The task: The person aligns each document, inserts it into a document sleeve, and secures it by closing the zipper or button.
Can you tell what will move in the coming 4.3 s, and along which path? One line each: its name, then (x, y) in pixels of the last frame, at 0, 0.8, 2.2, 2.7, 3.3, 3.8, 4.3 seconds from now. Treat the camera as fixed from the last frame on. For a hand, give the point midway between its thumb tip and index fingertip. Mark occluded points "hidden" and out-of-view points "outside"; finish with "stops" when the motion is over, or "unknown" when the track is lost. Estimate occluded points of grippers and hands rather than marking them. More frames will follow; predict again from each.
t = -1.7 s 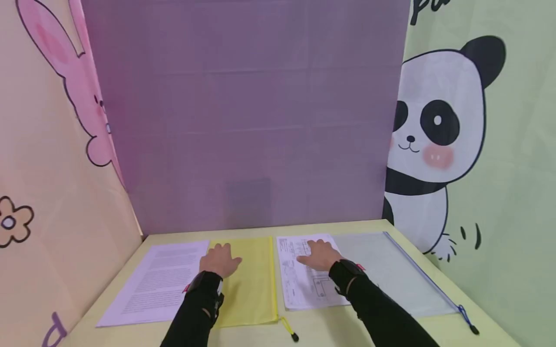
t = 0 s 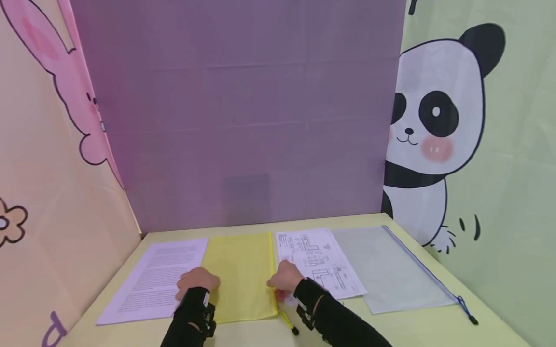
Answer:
yellow zip document sleeve: (241, 275) (238, 275) (258, 275) (263, 279) (267, 281) (267, 280) (267, 276)
left hand: (208, 281) (210, 282) (237, 283) (240, 286) (263, 292) (278, 300) (279, 309)
right hand: (274, 283) (268, 278) (291, 294) (299, 309) (296, 328) (298, 333) (290, 336)

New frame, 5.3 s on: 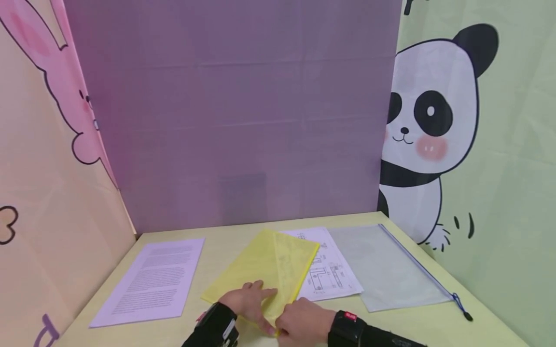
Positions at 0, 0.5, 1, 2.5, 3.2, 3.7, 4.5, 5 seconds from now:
right hand: (285, 338) (290, 329) (289, 328) (295, 313) (296, 310) (297, 308) (297, 305) (299, 302)

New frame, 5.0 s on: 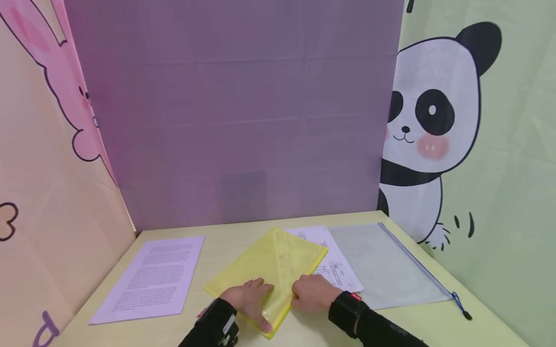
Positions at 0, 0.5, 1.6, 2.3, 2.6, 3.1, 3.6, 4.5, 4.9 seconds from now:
right hand: (299, 300) (302, 297) (306, 291) (307, 289) (307, 289) (310, 286) (311, 289) (313, 296) (311, 299)

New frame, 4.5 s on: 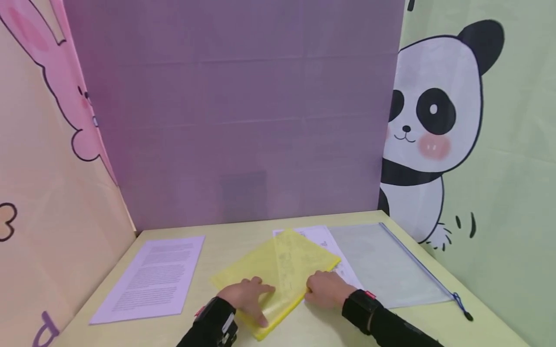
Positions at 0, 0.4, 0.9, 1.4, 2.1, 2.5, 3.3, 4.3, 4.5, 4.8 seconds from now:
right hand: (313, 297) (312, 299) (316, 296) (321, 293) (324, 290) (326, 288) (332, 282) (337, 277) stops

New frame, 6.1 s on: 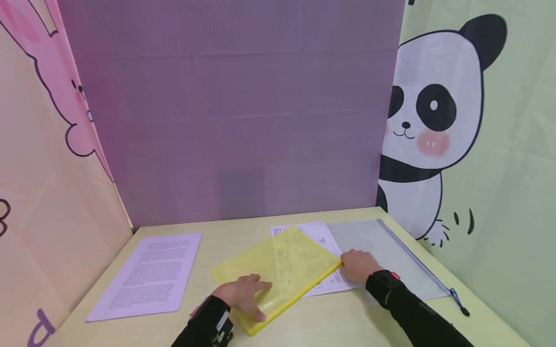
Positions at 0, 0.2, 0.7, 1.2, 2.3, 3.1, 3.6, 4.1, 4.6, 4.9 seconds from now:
yellow zip document sleeve: (276, 274) (277, 273) (277, 274) (277, 274) (256, 271) (236, 264) stops
white sheet with diagrams: (326, 241) (326, 241) (326, 241) (326, 241) (326, 241) (326, 241) (326, 241) (310, 256) (305, 250) (310, 255)
clear sleeve with blue zipper: (386, 258) (386, 258) (386, 258) (386, 258) (386, 258) (386, 258) (386, 258) (386, 258) (382, 264) (376, 268)
left hand: (268, 301) (268, 301) (268, 300) (268, 300) (265, 295) (259, 281) stops
right hand: (345, 267) (345, 267) (346, 266) (347, 263) (345, 265) (344, 264) (345, 264) (340, 260) (334, 256) (342, 255)

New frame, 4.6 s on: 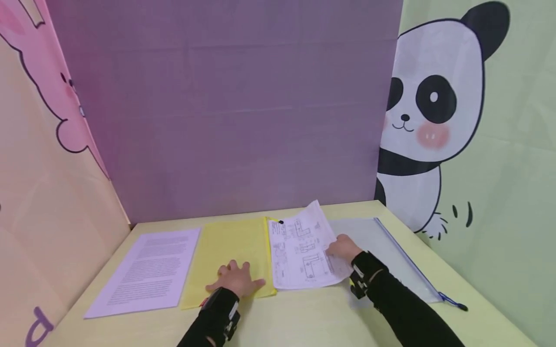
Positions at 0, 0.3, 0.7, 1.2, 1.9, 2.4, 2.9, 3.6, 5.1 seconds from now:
white sheet with diagrams: (306, 250) (311, 254) (326, 256) (331, 249) (333, 251) (334, 253) (336, 250) (336, 250) (327, 238)
left hand: (257, 274) (256, 274) (257, 274) (256, 276) (271, 280) (276, 281) (270, 280) stops
right hand: (333, 250) (341, 249) (355, 252) (360, 253) (361, 250) (362, 249) (362, 249) (359, 247) (347, 240)

